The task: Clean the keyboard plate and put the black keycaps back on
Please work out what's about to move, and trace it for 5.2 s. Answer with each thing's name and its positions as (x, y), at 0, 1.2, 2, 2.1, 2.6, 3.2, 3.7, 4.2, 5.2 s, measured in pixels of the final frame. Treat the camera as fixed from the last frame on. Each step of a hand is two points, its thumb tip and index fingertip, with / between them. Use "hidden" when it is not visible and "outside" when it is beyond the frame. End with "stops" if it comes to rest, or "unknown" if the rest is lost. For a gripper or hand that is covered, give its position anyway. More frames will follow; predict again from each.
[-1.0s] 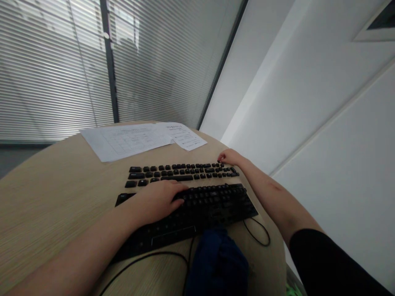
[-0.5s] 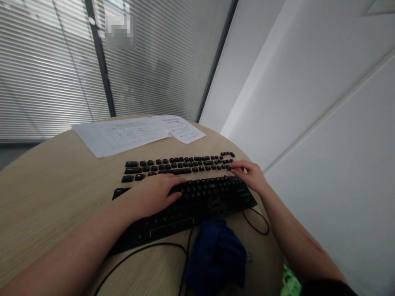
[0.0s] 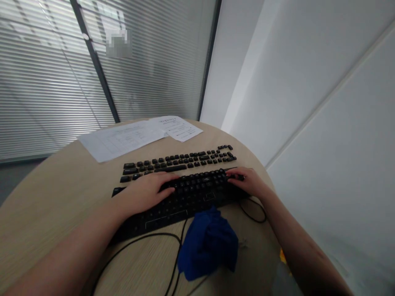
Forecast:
small black keycap: (220, 148) (220, 148) (220, 148) (220, 148) (220, 148) (220, 148) (220, 148) (217, 146) (231, 174)
right hand: (229, 180)/(225, 175) (228, 180)/(223, 180) (229, 181)/(223, 179) (229, 181)/(223, 180) (228, 181)/(223, 182) (232, 173)/(227, 173) (227, 148)/(223, 146) (220, 147)/(215, 145) (234, 181)/(230, 178)

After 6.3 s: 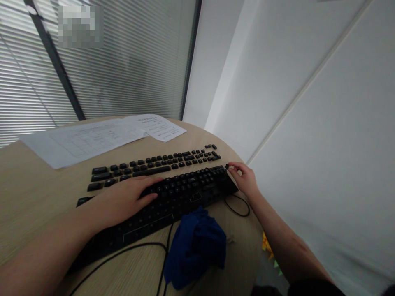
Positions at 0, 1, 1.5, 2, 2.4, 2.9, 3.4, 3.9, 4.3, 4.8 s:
small black keycap: (227, 166) (218, 176) stops
right hand: (229, 169)/(228, 166) (222, 178)/(217, 177) (220, 178)/(214, 179) (221, 178)/(215, 178) (222, 178)/(216, 177) (224, 178)/(217, 180) (222, 180)/(216, 179) (222, 180)/(215, 180) (227, 183)/(216, 180) (228, 185)/(217, 179)

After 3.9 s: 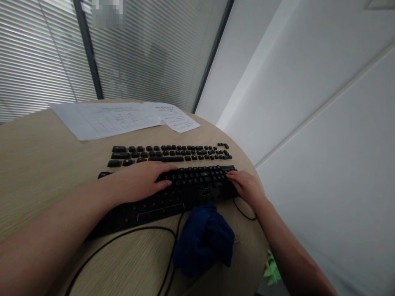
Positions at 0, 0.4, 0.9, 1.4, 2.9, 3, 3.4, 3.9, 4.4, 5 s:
small black keycap: (218, 145) (218, 145) (218, 145) (218, 145) (235, 171) (234, 172) (234, 174) stops
right hand: (232, 179)/(225, 178) (237, 182)/(226, 178) (236, 185)/(226, 177) (242, 157)/(236, 150) (237, 176)/(236, 172) (236, 176)/(234, 173) (235, 176)/(234, 174) (234, 177)/(229, 176) (234, 177)/(229, 176) (239, 178)/(230, 176)

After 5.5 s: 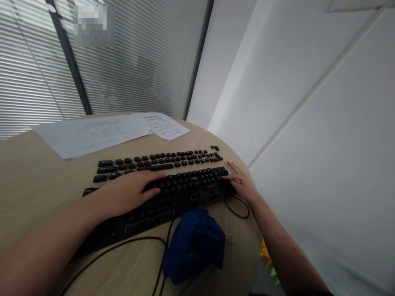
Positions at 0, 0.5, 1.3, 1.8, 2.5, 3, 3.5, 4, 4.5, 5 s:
small black keycap: (212, 147) (212, 147) (213, 144) (229, 173) (226, 175) (226, 176) hidden hidden hidden hidden
long black keycap: (217, 148) (217, 148) (217, 148) (217, 148) (217, 148) (217, 148) (217, 148) (218, 150) (237, 172) (230, 175)
right hand: (232, 179)/(224, 177) (225, 150)/(221, 148) (214, 148)/(213, 145) (230, 176)/(226, 174) (228, 179)/(223, 179) (228, 180)/(222, 179) (221, 150)/(220, 151) (218, 151)/(220, 150) (236, 173)/(238, 173) (230, 176)/(231, 176)

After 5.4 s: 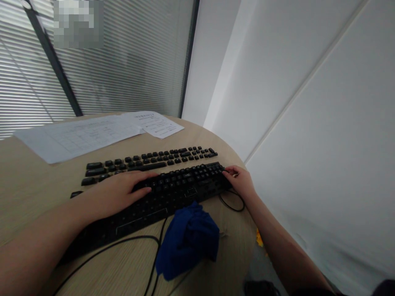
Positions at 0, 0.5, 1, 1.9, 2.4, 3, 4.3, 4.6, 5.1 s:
right hand: (224, 173)/(225, 171) (226, 172)/(226, 173) (227, 172)/(227, 171) (226, 174)/(225, 174) (225, 175)/(225, 174) (225, 174)/(225, 175) (226, 176)/(223, 173) (226, 176)/(223, 175) (235, 176)/(226, 173)

